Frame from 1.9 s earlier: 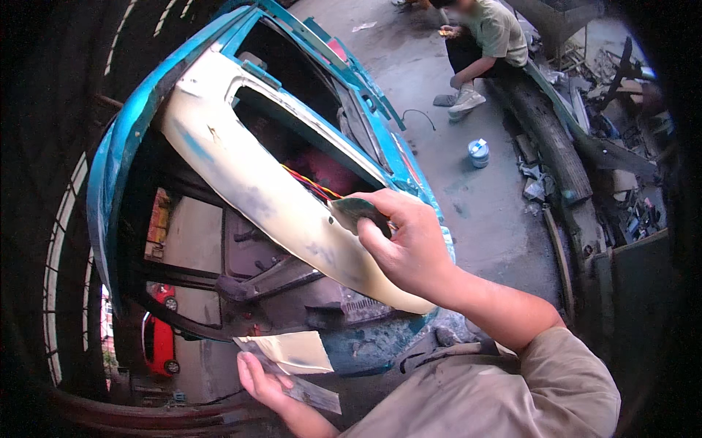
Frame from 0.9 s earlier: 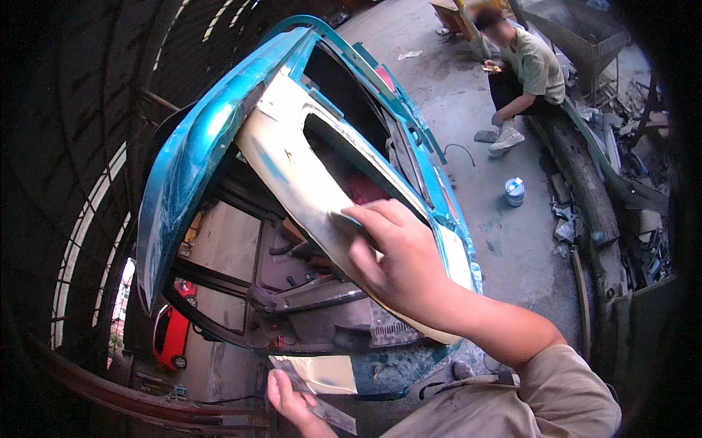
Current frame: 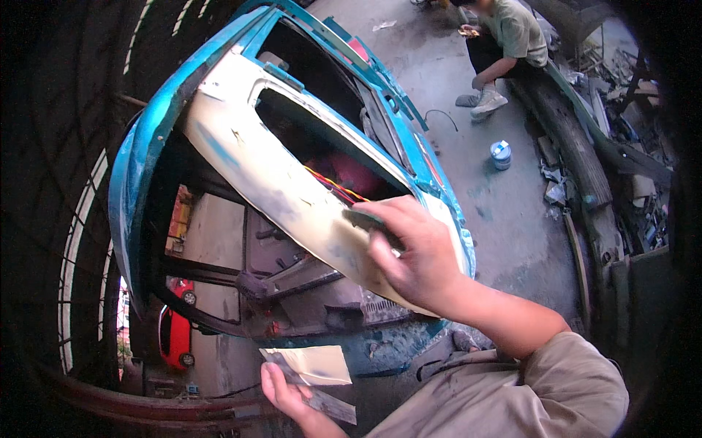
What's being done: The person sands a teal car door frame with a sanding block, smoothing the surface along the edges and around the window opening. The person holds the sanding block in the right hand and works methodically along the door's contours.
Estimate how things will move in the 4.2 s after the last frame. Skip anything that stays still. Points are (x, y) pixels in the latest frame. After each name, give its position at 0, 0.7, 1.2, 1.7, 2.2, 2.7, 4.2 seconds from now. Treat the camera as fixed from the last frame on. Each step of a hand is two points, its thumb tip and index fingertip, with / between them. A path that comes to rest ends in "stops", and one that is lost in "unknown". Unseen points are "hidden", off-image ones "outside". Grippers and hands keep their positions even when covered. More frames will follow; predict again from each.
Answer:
small teal rubber spreader: (365, 222) (373, 255) (391, 270) (422, 283) (475, 241) (222, 119) (441, 283)
metal putty blades with beige filler: (310, 372) (313, 371) (314, 370) (311, 368) (331, 362) (348, 364) (437, 397)
left hand: (266, 364)/(277, 362) (267, 361)/(278, 358) (268, 357)/(280, 354) (266, 352)/(275, 349) (282, 348)/(296, 353) (299, 361)/(312, 365) (391, 408)/(390, 409)
right hand: (381, 232)/(364, 208) (389, 274)/(375, 245) (405, 289)/(399, 258) (431, 301)/(428, 271) (480, 237)/(472, 229) (254, 106)/(220, 114) (449, 293)/(438, 297)

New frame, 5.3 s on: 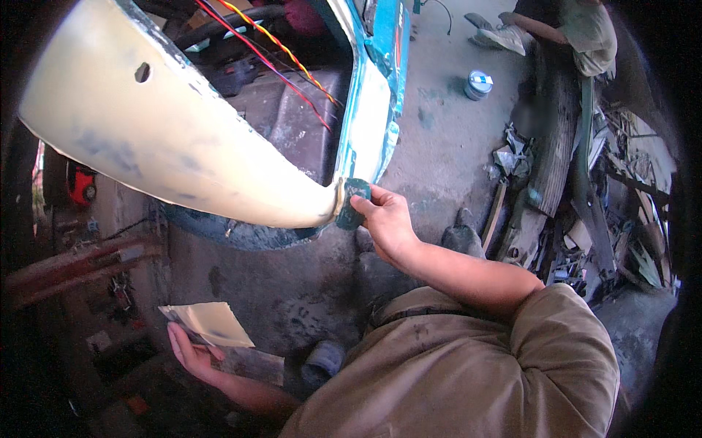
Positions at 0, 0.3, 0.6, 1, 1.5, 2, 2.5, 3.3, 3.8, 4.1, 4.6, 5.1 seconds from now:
small teal rubber spreader: (351, 204) (342, 204) (358, 195) (363, 209) (349, 208) (348, 191) hidden outside hidden (54, 66) (320, 220) (369, 229)
metal putty blades with beige filler: (214, 332) (227, 335) (230, 333) (220, 326) (222, 305) (208, 270) (194, 272) (217, 312) (214, 311) (216, 307) (213, 305) (176, 282)
left hand: (174, 328)/(171, 320) (185, 334)/(184, 327) (190, 335)/(198, 325) (179, 326)/(181, 316) (179, 299)/(183, 290) (171, 259)/(181, 250) (151, 247)/(164, 247) (132, 279)/(143, 258) (147, 291)/(156, 271) (155, 287)/(163, 274) (161, 283)/(161, 268) (139, 248)/(143, 232)
right hand: (353, 197)/(345, 189) (340, 199)/(332, 192) (364, 188)/(355, 175) (366, 203)/(357, 191) (351, 203)/(352, 191) (347, 180)/(363, 167) unknown

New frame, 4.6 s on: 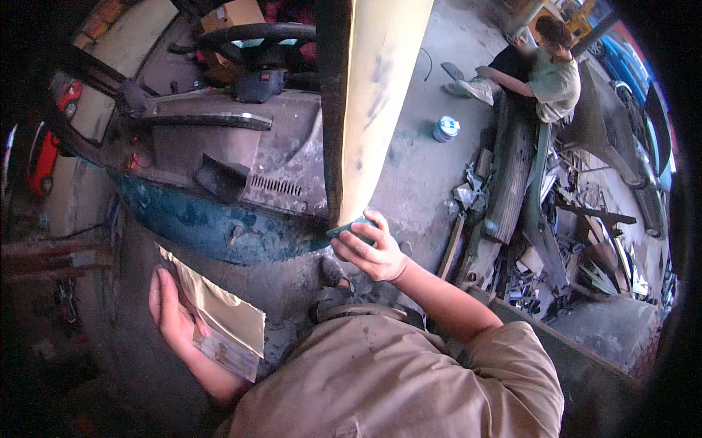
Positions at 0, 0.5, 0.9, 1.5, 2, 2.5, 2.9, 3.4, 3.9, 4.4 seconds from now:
small teal rubber spreader: (349, 228) (369, 245) (354, 237) (361, 230) (387, 213) (397, 239) (357, 236) (356, 231) (362, 261) (349, 252)
metal putty blades with beige filler: (218, 312) (171, 285) (165, 277) (193, 282) (210, 274) (188, 282) (160, 284) (174, 288) (194, 289) (193, 296)
left hand: (159, 282)/(157, 267) (135, 238)/(139, 221) (137, 231)/(140, 214) (158, 243)/(165, 231) (171, 244)/(183, 236) (154, 243)/(162, 234) (130, 244)/(137, 230) (140, 253)/(147, 237) (156, 253)/(167, 242) (156, 264)/(166, 252)
right hand: (347, 258)/(337, 246) (378, 239)/(373, 230) (363, 231)/(360, 224) (369, 223)/(365, 214) (402, 207)/(400, 203) (410, 237)/(411, 229) (360, 236)/(365, 227) (360, 231)/(364, 218) (367, 261)/(370, 251) (352, 252)/(353, 242)

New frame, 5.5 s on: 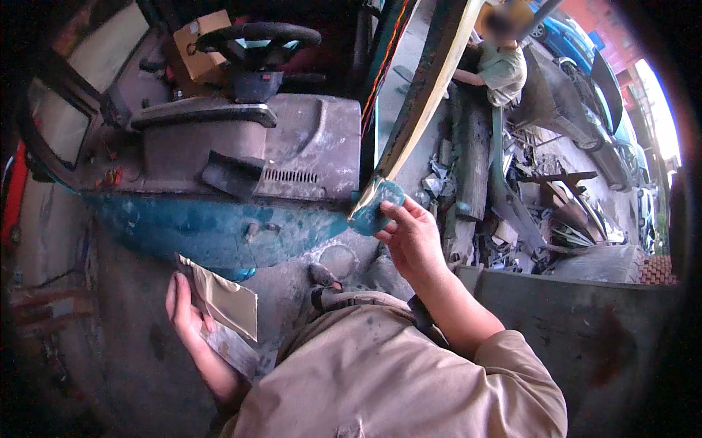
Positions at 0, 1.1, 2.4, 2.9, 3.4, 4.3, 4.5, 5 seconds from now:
small teal rubber spreader: (375, 207) outside hidden hidden hidden hidden hidden (422, 214)
metal putty blades with beige filler: (222, 303) (246, 294) (247, 302) (249, 303) (247, 307) (368, 330) (362, 322) (337, 300)
left hand: (173, 274)/(182, 267) (195, 268)/(203, 262) (192, 275)/(196, 266) (195, 275)/(200, 264) (193, 276)/(200, 267) (341, 255)/(356, 274) (334, 252)/(347, 271) (282, 238)/(297, 239)

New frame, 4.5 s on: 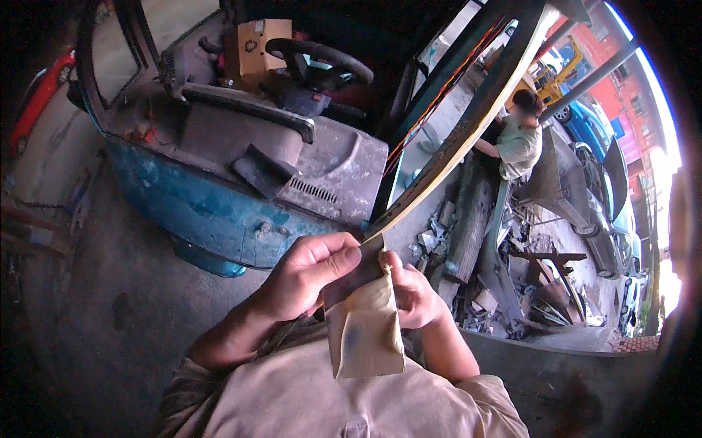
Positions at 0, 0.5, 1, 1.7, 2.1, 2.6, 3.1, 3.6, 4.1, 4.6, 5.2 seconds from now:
small teal rubber spreader: hidden (425, 245) (437, 250) (442, 242) (461, 213) (557, 22) (531, 32) (452, 167) (394, 226) (366, 249) hidden
metal putty blades with beige filler: (364, 314) (342, 297) (381, 283) (378, 261) (335, 250) (321, 262) (286, 267) (298, 259) (292, 266) (283, 272) (276, 276)
left hand: (357, 250)/(361, 270) (313, 231)/(322, 237) (353, 237)/(351, 249) (333, 215)/(334, 231) (277, 193)/(286, 218) (269, 212)/(278, 233) (238, 221)/(242, 219) (253, 213)/(260, 223) (246, 220)/(249, 216) (238, 228)/(242, 224) (232, 236)/(239, 238)
right hand: (383, 308)/(375, 251) (433, 255)/(436, 208) (464, 270)/(453, 221) (480, 253)/(464, 214) (480, 223)/(467, 204) (568, 52)/(564, 23) (543, 72)/(535, 40) (452, 195)/(446, 169) (399, 245)/(385, 229) (368, 266)/(358, 251) (377, 275)/(361, 245)

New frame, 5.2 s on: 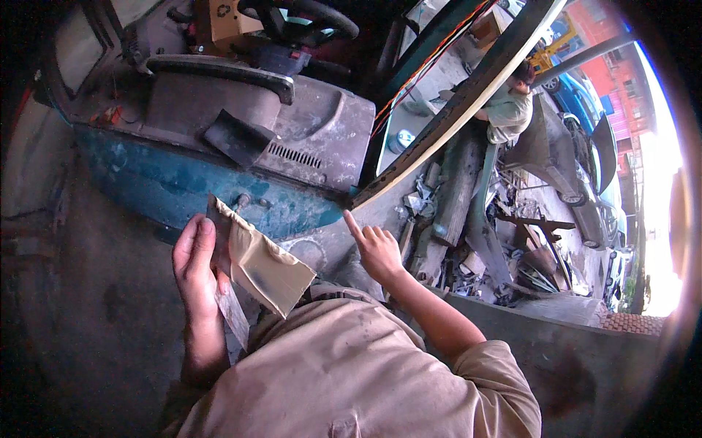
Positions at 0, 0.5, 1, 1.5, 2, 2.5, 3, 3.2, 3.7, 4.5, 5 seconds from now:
small teal rubber spreader: hidden hidden hidden hidden hidden hidden (503, 249) (494, 278) (495, 186) (484, 114) (581, 103)
metal putty blades with beige filler: (258, 261) (252, 262) (253, 264) (247, 262) (248, 255) (244, 252) (315, 274) (432, 289) (521, 227) (526, 167) (564, 95)
left hand: (202, 219)/(212, 219) (196, 228)/(204, 217) (197, 225)/(206, 238) (193, 226)/(206, 230) (197, 222)/(208, 220) (197, 223)/(206, 220) (271, 195)/(288, 198) (424, 196)/(426, 220) (520, 174)/(514, 193) (523, 130)/(512, 145) (575, 66)/(562, 75)
right hand: (368, 245)/(350, 212) (392, 228)/(369, 196) (449, 190)/(416, 157) (515, 130)/(477, 92) (601, 62)/(554, 3) (588, 34)/outside (513, 247)/(529, 127) (492, 268)/(507, 155) (491, 235)/(499, 170) (493, 111)/(487, 99) (586, 137)/(583, 116)

